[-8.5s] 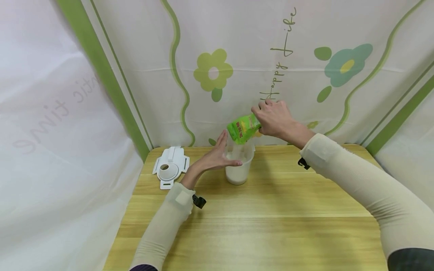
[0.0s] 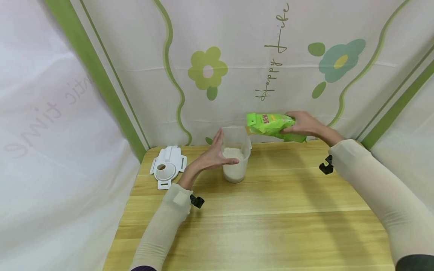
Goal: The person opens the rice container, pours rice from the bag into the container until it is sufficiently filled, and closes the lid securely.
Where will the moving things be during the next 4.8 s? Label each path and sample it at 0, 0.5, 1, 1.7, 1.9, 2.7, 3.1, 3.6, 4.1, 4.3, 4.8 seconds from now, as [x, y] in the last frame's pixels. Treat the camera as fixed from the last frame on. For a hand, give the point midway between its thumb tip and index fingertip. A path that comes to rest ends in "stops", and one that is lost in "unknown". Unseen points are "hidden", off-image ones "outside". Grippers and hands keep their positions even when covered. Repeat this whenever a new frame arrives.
green rice bag: [275, 126] [287, 128] [295, 131] [312, 137] [316, 139] [325, 147] [326, 150] [326, 154] stops
right hand: [283, 128] [292, 130] [300, 131] [315, 139] [320, 141] [331, 149] [333, 152] [333, 157] [333, 156] [331, 156] [328, 157]

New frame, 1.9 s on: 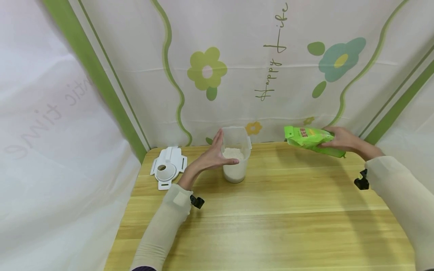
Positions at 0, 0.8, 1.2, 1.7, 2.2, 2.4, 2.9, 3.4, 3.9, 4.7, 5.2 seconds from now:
green rice bag: [313, 139] [323, 147] [324, 150] [324, 154] [324, 154] [323, 154] [322, 155] [325, 159] stops
right hand: [320, 141] [331, 149] [333, 152] [334, 157] [334, 156] [332, 156] [329, 157] [323, 152] [304, 148] [275, 151] [261, 153]

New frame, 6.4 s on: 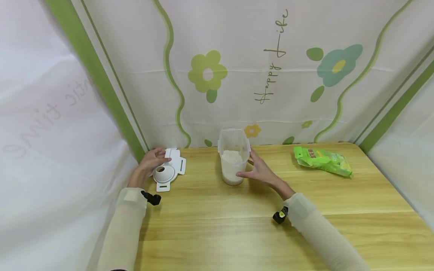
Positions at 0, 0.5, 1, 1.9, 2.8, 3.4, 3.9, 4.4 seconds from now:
white container lid with measuring cup: [167, 169] [167, 169] [168, 170] [174, 163] [186, 150] [202, 144] [212, 142] [225, 142]
left hand: [165, 154] [167, 155] [169, 155] [172, 150] [183, 135] [199, 128] [210, 125] [223, 126]

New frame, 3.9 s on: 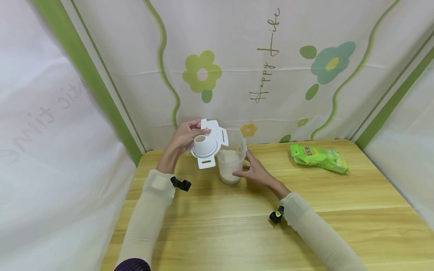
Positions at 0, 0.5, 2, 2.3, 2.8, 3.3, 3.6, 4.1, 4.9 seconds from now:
white container lid with measuring cup: [207, 142] [220, 141] [233, 146] stops
left hand: [205, 125] [219, 126] [232, 129] [231, 130] [221, 128] [218, 140] [219, 144] stops
right hand: [237, 160] [236, 160] [236, 159] [239, 160] [253, 152] [249, 144] [246, 145] stops

